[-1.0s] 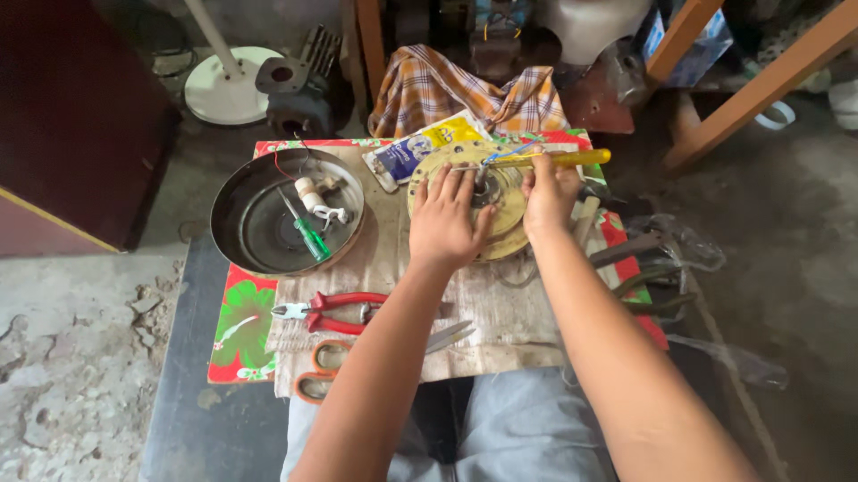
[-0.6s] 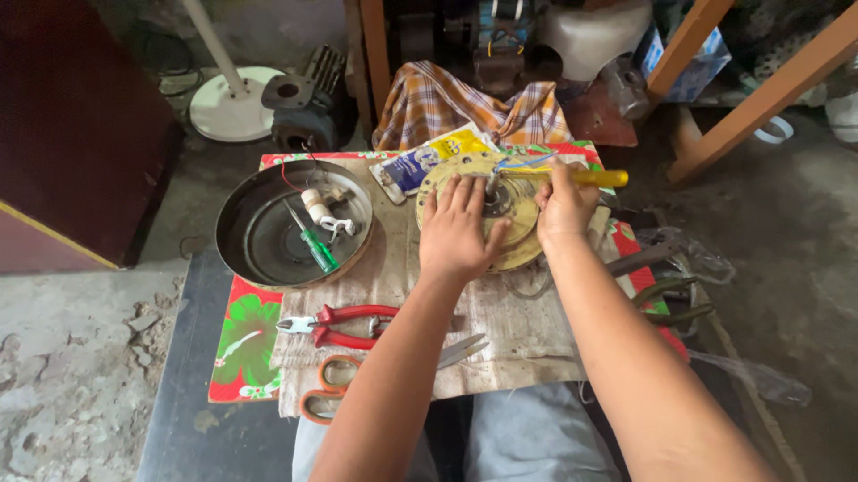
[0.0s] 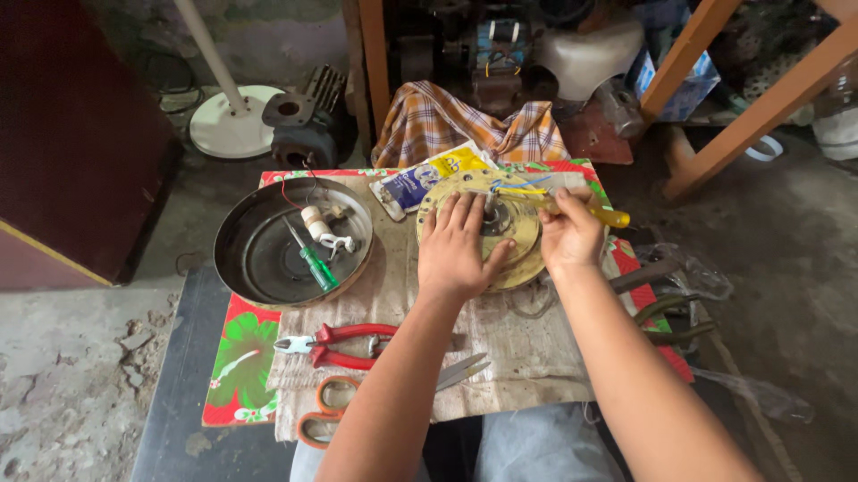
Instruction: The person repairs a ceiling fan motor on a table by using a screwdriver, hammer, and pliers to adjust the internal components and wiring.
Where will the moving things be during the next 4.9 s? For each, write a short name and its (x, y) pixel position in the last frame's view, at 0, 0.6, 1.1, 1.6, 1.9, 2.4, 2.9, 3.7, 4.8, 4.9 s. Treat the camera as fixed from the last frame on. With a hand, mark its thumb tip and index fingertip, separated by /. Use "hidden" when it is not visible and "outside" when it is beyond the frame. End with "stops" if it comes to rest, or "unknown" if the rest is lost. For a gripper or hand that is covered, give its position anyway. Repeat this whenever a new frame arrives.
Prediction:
yellow-handled screwdriver: (560, 202) (545, 216) (540, 188) (531, 227) (546, 178) (521, 238) (526, 155) (544, 165) (531, 229) (534, 210)
left hand: (508, 242)/(475, 194) (537, 255)/(483, 187) (532, 262)/(477, 191) (530, 244)/(475, 188) (511, 278)/(494, 193) (529, 239)/(459, 176) (516, 276)/(488, 192) (523, 272)/(490, 205) (518, 273)/(485, 188) (513, 271)/(477, 196)
right hand: (564, 194)/(573, 201) (542, 224)/(563, 222) (543, 194)/(552, 183) (512, 254)/(532, 232) (546, 183)/(535, 174) (538, 267)/(539, 240) (523, 172)/(520, 143) (545, 193)/(545, 188) (548, 256)/(546, 236) (551, 232)/(547, 218)

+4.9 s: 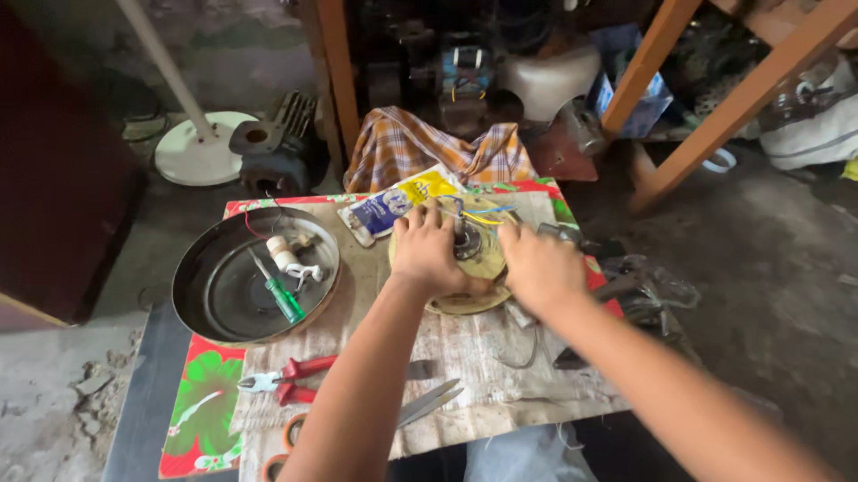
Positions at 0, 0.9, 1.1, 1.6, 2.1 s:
yellow-handled screwdriver: (505, 230) (505, 203) (482, 180) (507, 234) (468, 263)
left hand: (486, 292)/(449, 218) (492, 286)/(451, 220) (496, 288)/(465, 201) (506, 268)/(446, 201) (486, 282)/(450, 197)
right hand: (523, 252)/(519, 238) (500, 225)/(494, 219) (469, 195)/(467, 191) (532, 274)/(500, 229) (470, 281)/(460, 299)

